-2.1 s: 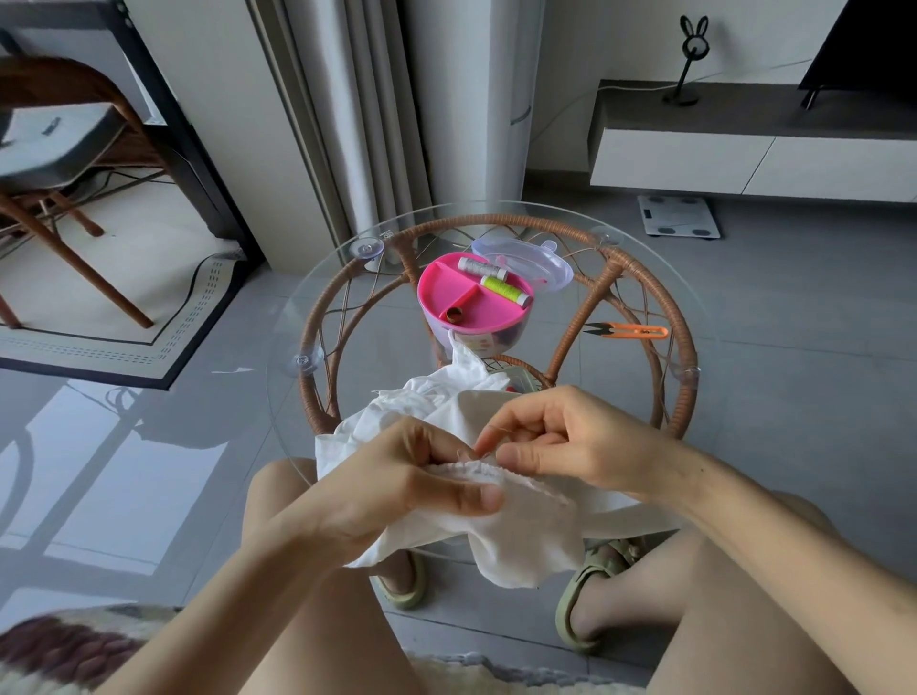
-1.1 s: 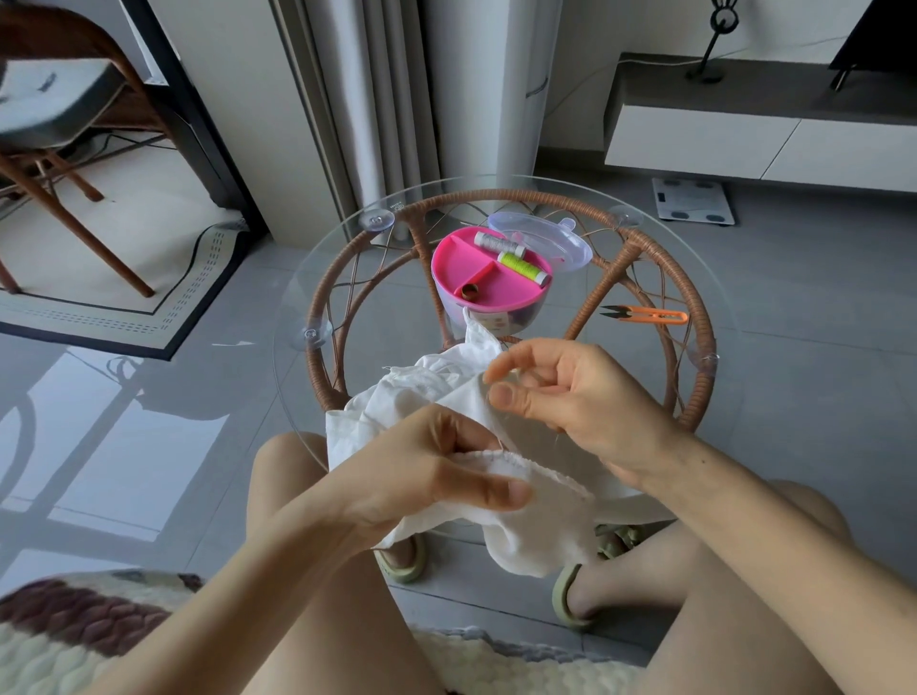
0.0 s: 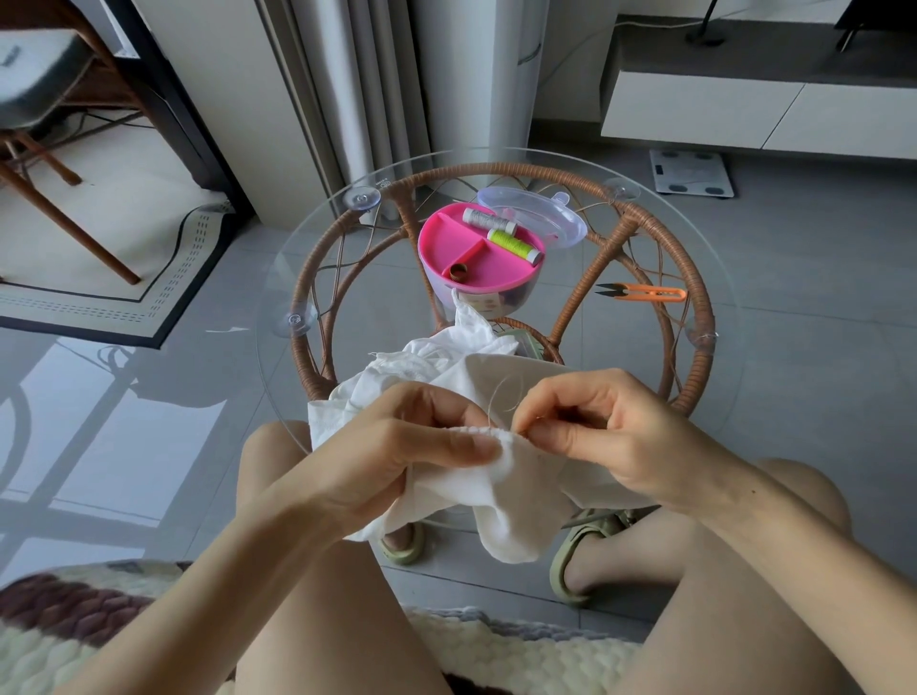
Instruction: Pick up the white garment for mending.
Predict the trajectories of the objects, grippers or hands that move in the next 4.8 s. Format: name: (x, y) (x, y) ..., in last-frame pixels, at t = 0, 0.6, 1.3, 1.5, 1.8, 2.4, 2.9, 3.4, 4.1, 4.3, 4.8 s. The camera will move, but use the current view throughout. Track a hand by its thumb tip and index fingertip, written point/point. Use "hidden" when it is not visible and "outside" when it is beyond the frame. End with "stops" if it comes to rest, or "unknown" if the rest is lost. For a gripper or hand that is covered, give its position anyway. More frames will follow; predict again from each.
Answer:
white garment: (487, 450) (490, 456) (494, 441) (495, 443) (500, 448) (496, 438) (500, 440) (500, 440) (521, 444) stops
sewing needle with white thread: (512, 431) (512, 424) (510, 401) (509, 394) (509, 384) (655, 313) (551, 330) (525, 320) (684, 184) (551, 373) (552, 398)
left hand: (499, 459)/(505, 471) (500, 452)/(503, 465) (509, 403)/(519, 419) (513, 392)/(528, 407) (520, 393)/(528, 397) (508, 373)/(514, 379) (513, 304)/(523, 314) (511, 341)/(509, 336) (550, 453)/(531, 455) (549, 450)/(527, 456) (547, 478)/(527, 464)
right hand: (520, 430)/(502, 444) (509, 430)/(497, 428) (514, 407)/(481, 373) (519, 409)/(488, 383) (519, 372)/(511, 374) (660, 317)/(644, 322) (562, 328)/(546, 340) (532, 308)/(528, 316) (694, 185)/(675, 209) (559, 383)/(535, 377) (551, 397)/(554, 412)

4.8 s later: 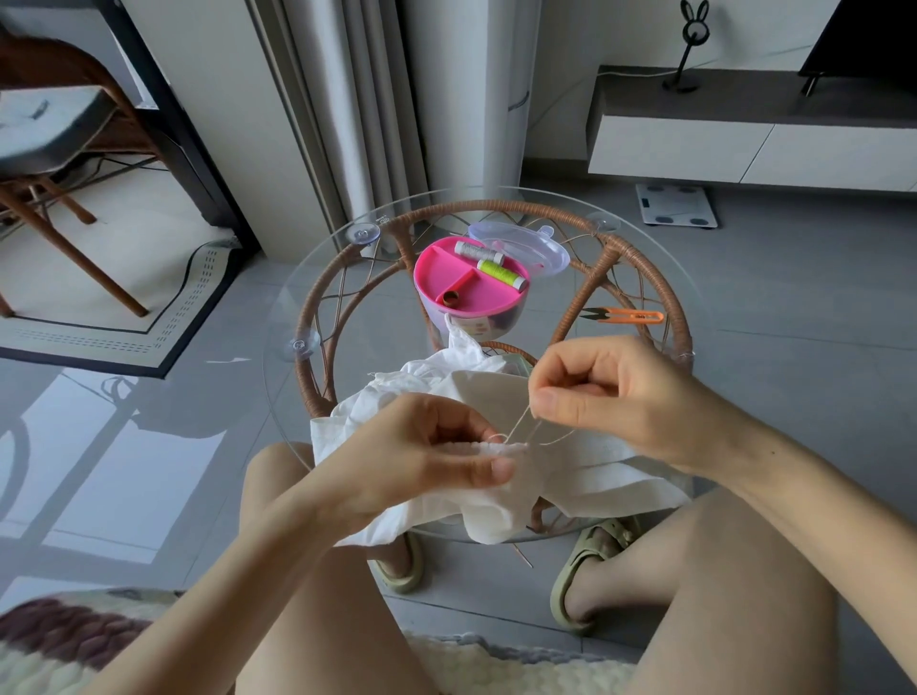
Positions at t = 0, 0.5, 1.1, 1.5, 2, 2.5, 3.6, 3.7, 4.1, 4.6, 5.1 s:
sewing needle with white thread: (530, 404) (506, 359) (512, 437) (510, 433) (512, 435) (512, 432) (504, 396) (498, 385) (597, 351) (563, 321) (506, 333)
left hand: (527, 475)/(511, 466) (518, 490)/(506, 488) (503, 471)/(504, 468) (498, 460)/(504, 465) (500, 457)/(508, 466) (499, 456)/(503, 461) (506, 413)/(514, 410) (506, 403)/(514, 410) (487, 391)/(492, 394) (476, 323)/(480, 338) (469, 326)/(490, 333)
right hand: (530, 404)/(532, 417) (491, 352)/(500, 357) (516, 430)/(503, 439) (513, 432)/(504, 443) (514, 432)/(505, 441) (512, 434)/(506, 440) (506, 432)/(498, 400) (507, 424)/(494, 382) (552, 376)/(550, 371) (564, 318)/(548, 329) (513, 356)/(496, 343)

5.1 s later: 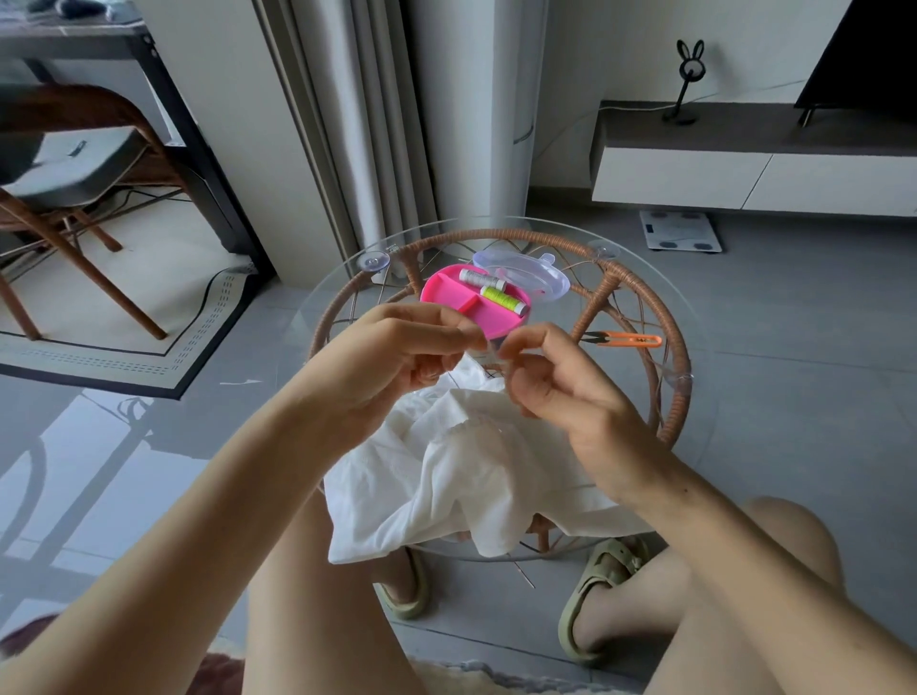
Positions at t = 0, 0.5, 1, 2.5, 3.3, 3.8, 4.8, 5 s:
white garment: (484, 466) (503, 466) (498, 464) (481, 463) (481, 463) (483, 472) (489, 463) (484, 463)
sewing needle with white thread: (503, 357) (585, 302) (532, 381) (507, 454) (507, 456) (513, 448) (593, 376) (620, 336)
left hand: (470, 350)/(487, 357) (531, 454)/(521, 452) (506, 478)/(505, 473) (485, 478)/(472, 431) (487, 478)/(476, 434) (494, 462)/(480, 426) (483, 425)/(459, 400) (481, 415)/(470, 381)
right hand: (510, 378)/(494, 366) (581, 286)/(574, 307) (531, 395)/(511, 385) (513, 448)/(499, 459) (514, 456)/(503, 466) (515, 460)/(506, 452) (559, 397)/(549, 397) (602, 376)/(588, 375)

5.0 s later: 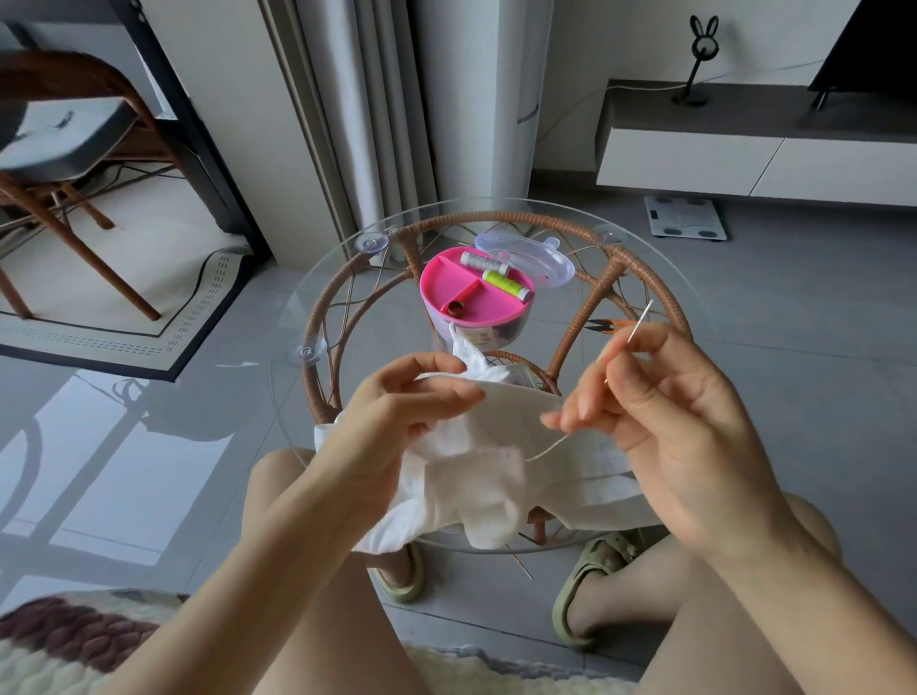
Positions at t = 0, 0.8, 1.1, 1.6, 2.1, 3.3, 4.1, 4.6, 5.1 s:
sewing needle with white thread: (636, 325) (498, 392) (522, 357) (655, 237) (504, 438) (504, 449) (505, 451) (505, 447) (510, 409)
left hand: (482, 405)/(471, 370) (474, 352)/(489, 319) (525, 418)/(513, 388) (541, 456)/(519, 454) (505, 476)/(498, 474) (489, 483)/(491, 480) (489, 478)/(492, 474) (498, 472)/(500, 472) (519, 428)/(514, 428)
right hand: (614, 368)/(599, 367) (496, 390)/(485, 388) (531, 346)/(511, 348) (641, 265)/(632, 266) (504, 442)/(489, 434) (514, 435)/(496, 445) (509, 444)/(496, 454) (504, 449)/(497, 449) (504, 436)/(494, 429)

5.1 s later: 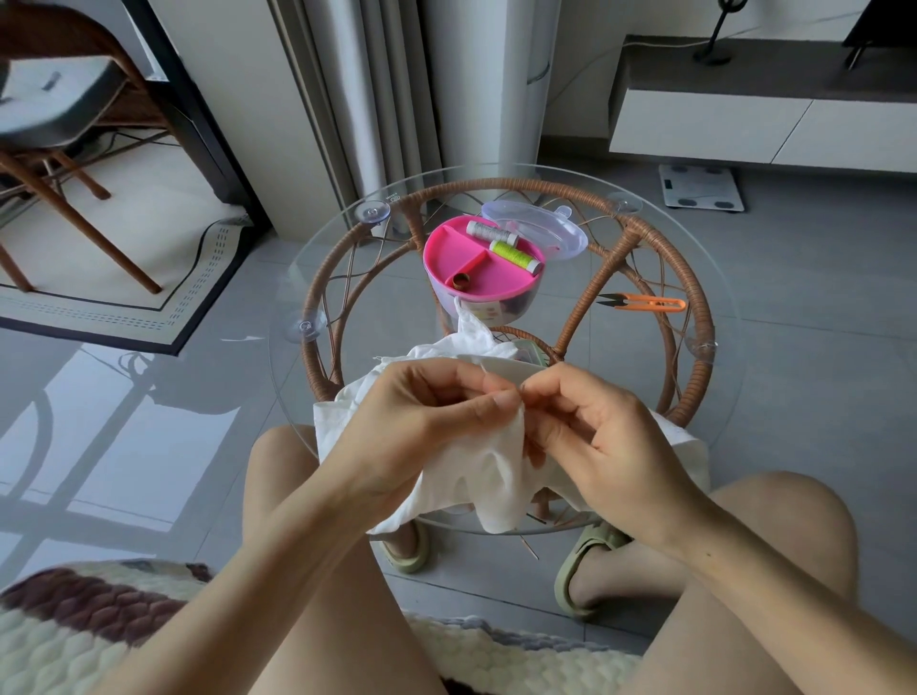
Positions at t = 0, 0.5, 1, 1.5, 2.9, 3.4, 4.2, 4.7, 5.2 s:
white garment: (487, 450) (493, 451) (494, 443) (487, 453) (515, 442) (508, 445) (495, 449) stops
sewing needle with white thread: (519, 390) (511, 386) (644, 315) (533, 358) (655, 188) (496, 124) (502, 355) (523, 299) (523, 417)
left hand: (529, 410)/(523, 410) (520, 392)/(523, 400) (518, 394)/(505, 389) (512, 356)/(518, 365) (567, 435)/(546, 443) (540, 456)/(515, 463) (528, 457)/(493, 456) (525, 467)/(501, 469) (499, 468)/(499, 464)
right hand: (512, 418)/(502, 410) (519, 387)/(504, 381) (603, 345)/(586, 349) (545, 361)/(522, 360) (644, 220)/(635, 237) (512, 144)/(504, 164) (492, 379)/(506, 413) (508, 310)/(530, 338) (529, 405)/(516, 420)

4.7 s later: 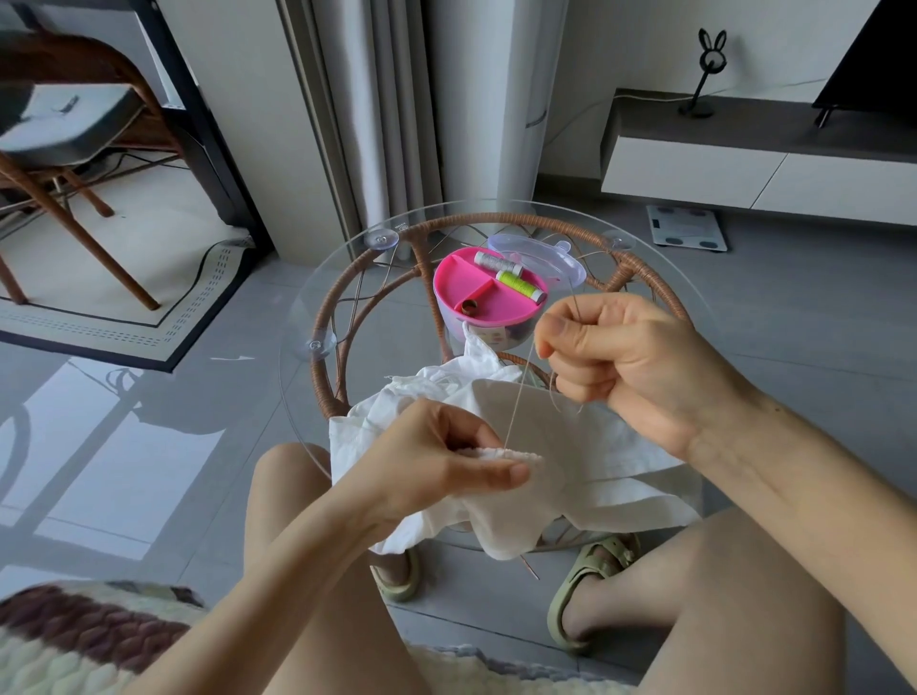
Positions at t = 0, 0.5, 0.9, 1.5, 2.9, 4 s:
sewing needle with white thread: (540, 324) (534, 434) (533, 455) (533, 459) (515, 412) (531, 403)
left hand: (538, 480)/(515, 481) (513, 480)/(514, 477) (510, 480)/(514, 476) (512, 481)/(522, 482) (528, 410)/(545, 412) (515, 372)/(521, 376)
right hand: (526, 333)/(546, 359) (540, 422)/(527, 437) (533, 443)/(521, 458) (529, 450)/(523, 463) (520, 416)/(506, 401) (531, 397)/(517, 406)

